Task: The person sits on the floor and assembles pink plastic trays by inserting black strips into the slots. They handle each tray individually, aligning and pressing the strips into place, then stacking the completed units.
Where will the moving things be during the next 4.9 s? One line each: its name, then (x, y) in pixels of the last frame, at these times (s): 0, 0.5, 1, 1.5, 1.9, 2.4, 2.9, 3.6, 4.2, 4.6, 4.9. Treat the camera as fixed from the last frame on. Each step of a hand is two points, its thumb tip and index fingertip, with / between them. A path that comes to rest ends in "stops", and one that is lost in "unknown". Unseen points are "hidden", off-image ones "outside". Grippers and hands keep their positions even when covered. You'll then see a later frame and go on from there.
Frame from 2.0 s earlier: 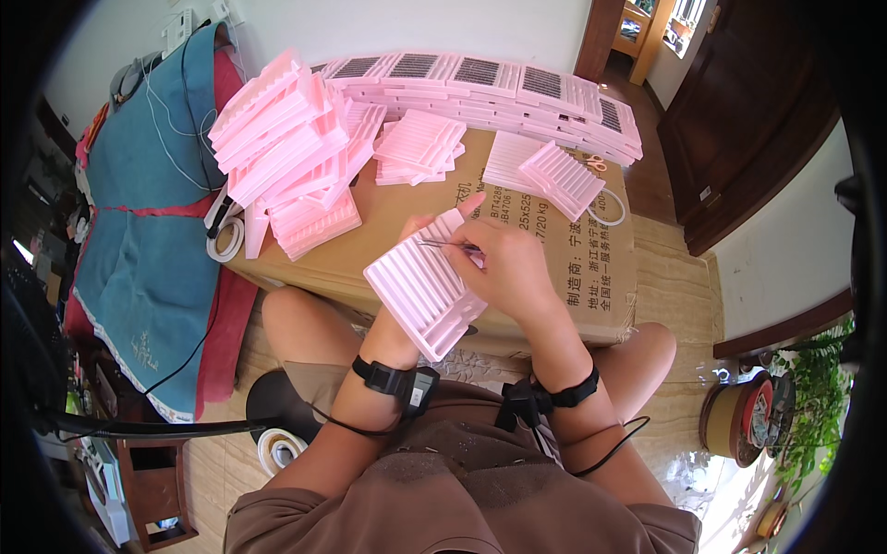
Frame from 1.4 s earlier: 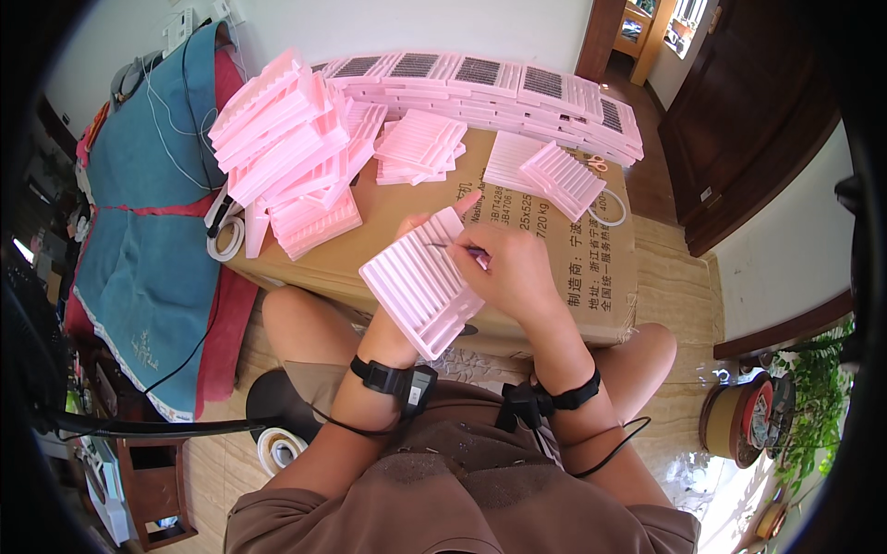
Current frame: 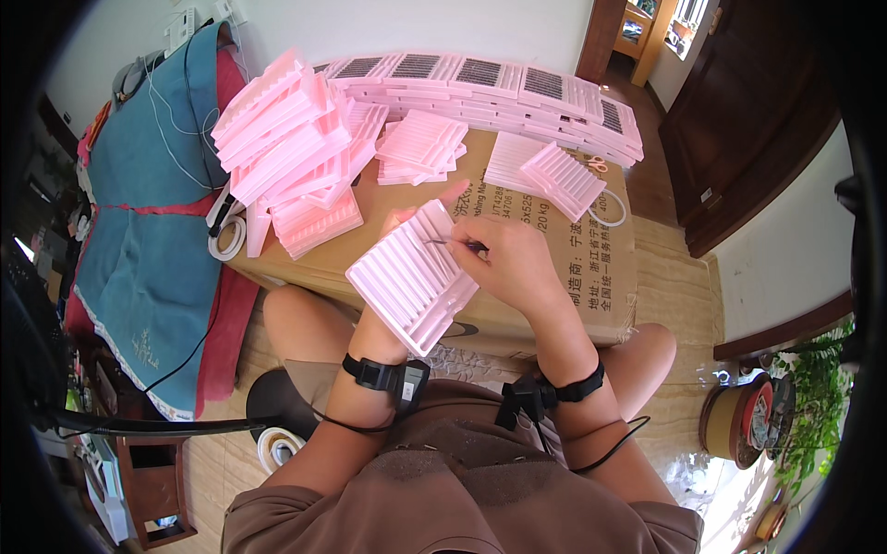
pink slotted plastic tray: (412, 278) (408, 275) (393, 271) (379, 267) (413, 271) (466, 226) (478, 241) (480, 242) (482, 244) stops
metal tweezers: (459, 244) (466, 262) (478, 254) (497, 304) (487, 247) (544, 222) (502, 212) (497, 215) (503, 222) (501, 217) (500, 214)
left hand: (417, 213)/(465, 193) (406, 211)/(455, 189) (381, 208)/(434, 181) (366, 205)/(413, 175) (404, 215)/(450, 189) (442, 219)/(454, 197) (465, 235)/(472, 218) (465, 234)/(476, 219) (466, 237)/(478, 219) stops
right hand: (458, 248)/(463, 242) (460, 268)/(466, 261) (467, 265)/(479, 261) (501, 314)/(511, 296) (474, 254)/(481, 257) (537, 215)/(545, 212) (507, 217)/(509, 215) (500, 220)/(506, 222) (509, 229)/(511, 224) (506, 224)/(509, 223) (507, 221)/(510, 221)

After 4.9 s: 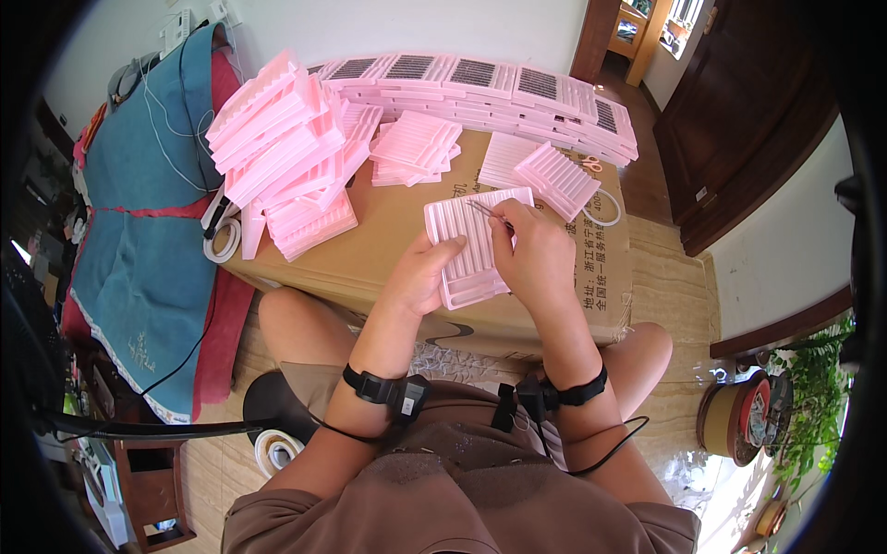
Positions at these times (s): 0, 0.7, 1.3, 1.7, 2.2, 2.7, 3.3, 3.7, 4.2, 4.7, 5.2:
pink slotted plastic tray: (478, 247) (477, 243) (474, 244) (473, 242) (473, 243) (479, 232) (472, 241) (473, 238) (458, 230) (451, 231) (466, 239)
metal tweezers: (492, 215) (492, 214) (484, 221) (485, 220) (489, 214) (501, 199) (502, 184) (491, 207) (503, 244) (482, 235) (475, 211)
left hand: (462, 240)/(474, 220) (463, 238)/(473, 217) (460, 238)/(470, 215) (458, 238)/(470, 217) (461, 241)/(475, 217) (472, 237)/(485, 215) (464, 235)/(471, 211) (459, 235)/(470, 212) (441, 229)/(450, 205) (437, 234)/(444, 205) (453, 242)/(448, 188)
right hand: (499, 221)/(502, 221) (497, 219)/(501, 221) (492, 226)/(497, 231) (492, 227)/(496, 226) (489, 226)/(498, 215) (476, 213)/(490, 213) (500, 196)/(504, 198) (497, 212)/(501, 209) (499, 251)/(504, 251) (479, 238)/(479, 232) (480, 217)/(483, 216)

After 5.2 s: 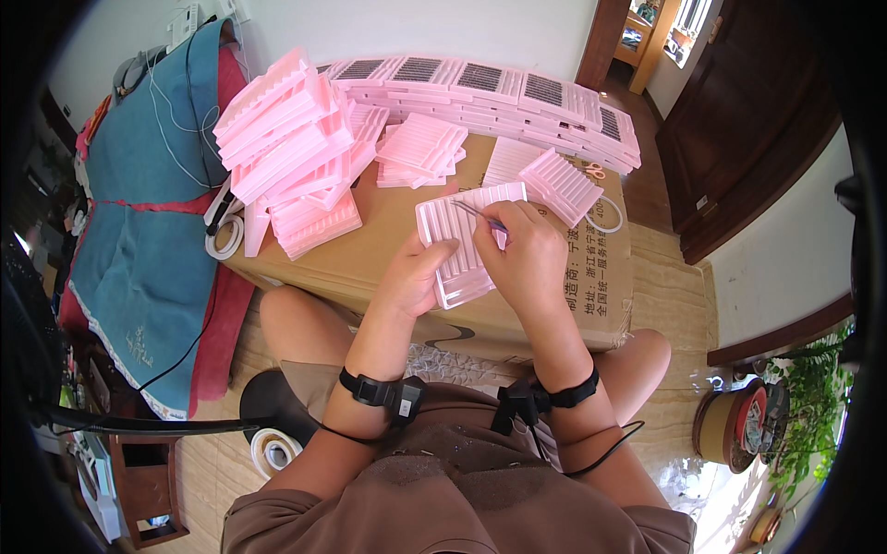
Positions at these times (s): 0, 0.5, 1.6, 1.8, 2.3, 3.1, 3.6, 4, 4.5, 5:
pink slotted plastic tray: (470, 242) (470, 241) (471, 239) (473, 240) (475, 241) (477, 244) (479, 243) (479, 243) (424, 211) (455, 243)
metal tweezers: (481, 215) (480, 213) (473, 214) (472, 215) (474, 218) (469, 217) (471, 218) (466, 227) (499, 327) (465, 245)
left hand: (458, 245)/(454, 191) (458, 243)/(454, 191) (457, 241)/(459, 197) (460, 243)/(457, 192) (462, 245)/(458, 190) (466, 245)/(463, 190) (465, 243)/(463, 189) (463, 238)/(461, 191) (369, 199)/(399, 170) (413, 225)/(443, 202)
right hand: (486, 221)/(489, 220) (486, 218)/(490, 219) (480, 220)/(485, 220) (479, 221)/(485, 221) (479, 225)/(483, 224) (474, 224)/(479, 225) (475, 225)/(481, 226) (471, 231)/(477, 231) (488, 341)/(492, 331) (463, 252)/(465, 239)

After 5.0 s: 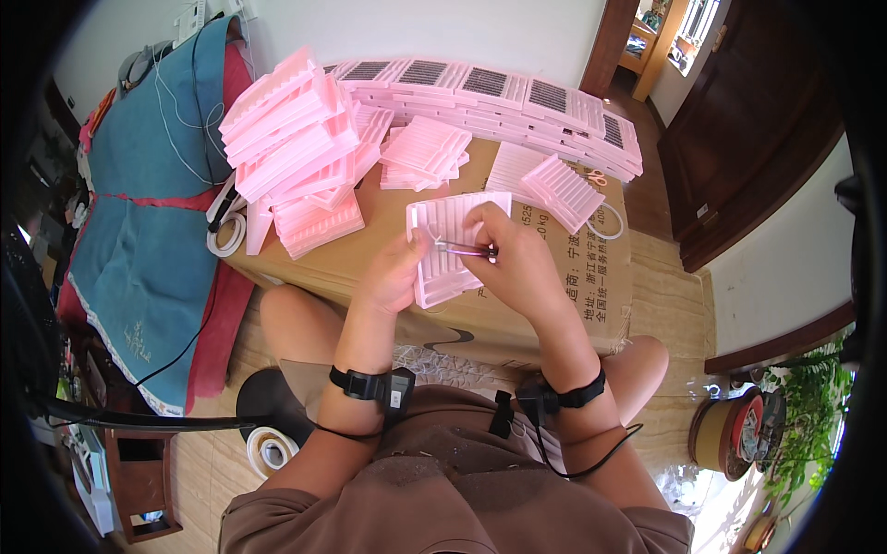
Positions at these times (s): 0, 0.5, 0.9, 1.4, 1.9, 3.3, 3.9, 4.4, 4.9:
pink slotted plastic tray: (457, 247) (424, 216) (403, 204) (488, 221) (487, 230) stops
metal tweezers: (467, 249) (464, 332) (454, 336) (568, 266) (516, 273) hidden hidden hidden hidden
left hand: (416, 228)/(446, 206) (376, 203)/(403, 180) (363, 194)/(386, 178) (477, 243)/(472, 258) (490, 277)/(487, 280) (230, 229)/(211, 222) (239, 237)/(234, 231) (240, 237)/(238, 226) (256, 148)/(256, 141)
right hand: (465, 256)/(468, 243) (469, 339)/(468, 330) (461, 348)/(454, 333) (564, 274)/(567, 271) (525, 278)/(525, 273) (620, 179)/(618, 174) (619, 183)/(620, 180) stops

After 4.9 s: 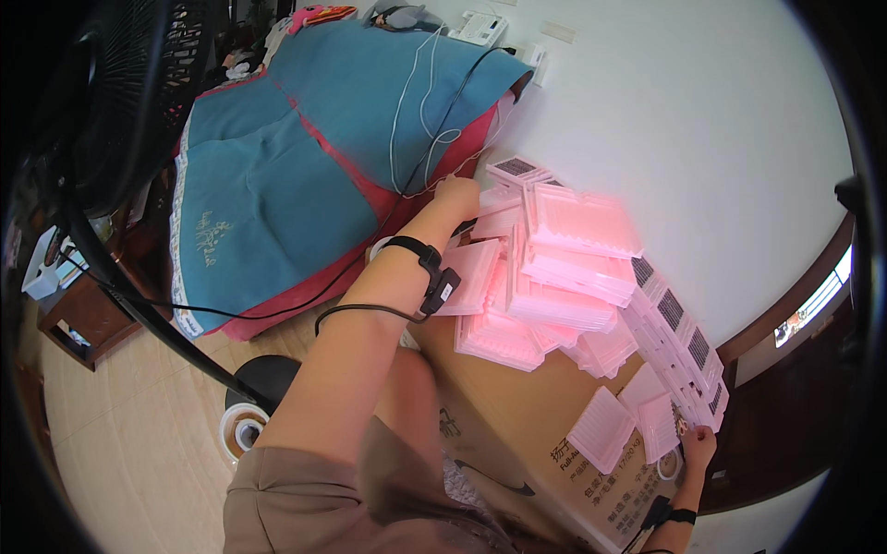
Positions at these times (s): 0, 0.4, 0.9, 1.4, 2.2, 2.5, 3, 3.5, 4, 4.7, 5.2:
pink slotted plastic tray: (500, 198) (504, 197) (504, 185) (496, 193) (581, 144) (603, 225) (587, 218) stops
left hand: (470, 207)/(471, 199) (479, 212)/(479, 207) (482, 199)/(477, 197) (473, 207)/(469, 204) (515, 165)/(520, 160) (534, 207)/(550, 202) (489, 199)/(501, 175) (498, 343)/(504, 336) (509, 364)/(512, 355) (370, 283)/(383, 259) (418, 255)/(411, 220)
right hand: (694, 431)/(696, 431) (699, 432)/(699, 431) (691, 429)/(692, 429) (690, 427)/(690, 426) (694, 435)/(694, 437) (695, 437)/(695, 437) (693, 451)/(694, 449) (674, 470)/(675, 468) (625, 471)/(624, 468) stops

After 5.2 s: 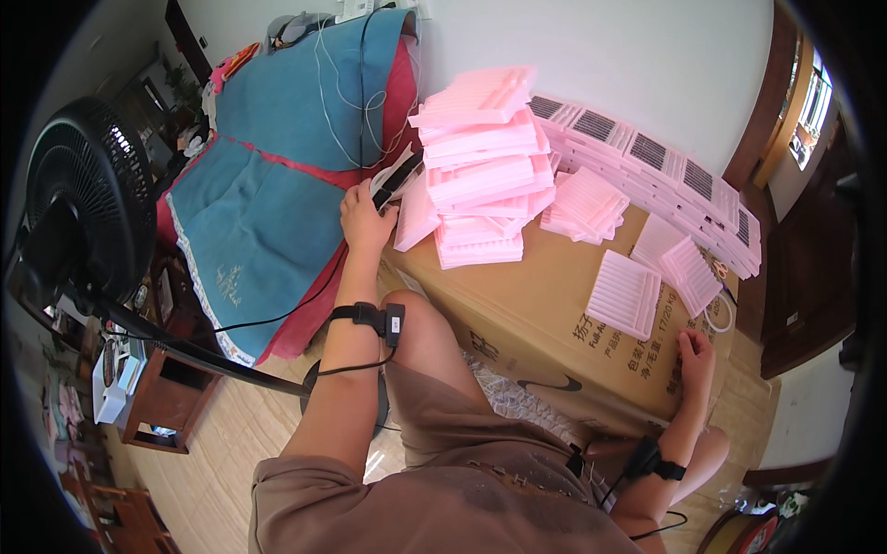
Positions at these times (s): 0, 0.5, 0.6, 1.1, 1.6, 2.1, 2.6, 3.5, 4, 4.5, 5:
pink slotted plastic tray: (417, 212) (419, 206) (412, 200) (366, 223) (409, 197) (426, 219) stops
bunch of black strips: hidden hidden hidden hidden hidden hidden hidden (405, 202) (585, 291) (626, 289) (591, 262)
left hand: (387, 207)/(367, 182) (418, 238)/(408, 208) (410, 233)/(401, 212) (371, 249)/(369, 241) (416, 229)/(408, 217) (400, 218)/(396, 215) (411, 206)/(401, 201) (411, 217)/(413, 222) (575, 303)/(571, 307) (616, 301)/(613, 303) (590, 265)/(601, 256)
right hand: (683, 335)/(681, 331) (684, 335)/(681, 331) (685, 336)/(682, 332) (685, 334)/(683, 332) (686, 336)/(683, 333) (685, 336)/(683, 335) (684, 338)/(682, 335) (682, 336)/(680, 335) (647, 316)/(651, 312) (630, 292)/(629, 294) (600, 252)/(599, 258)

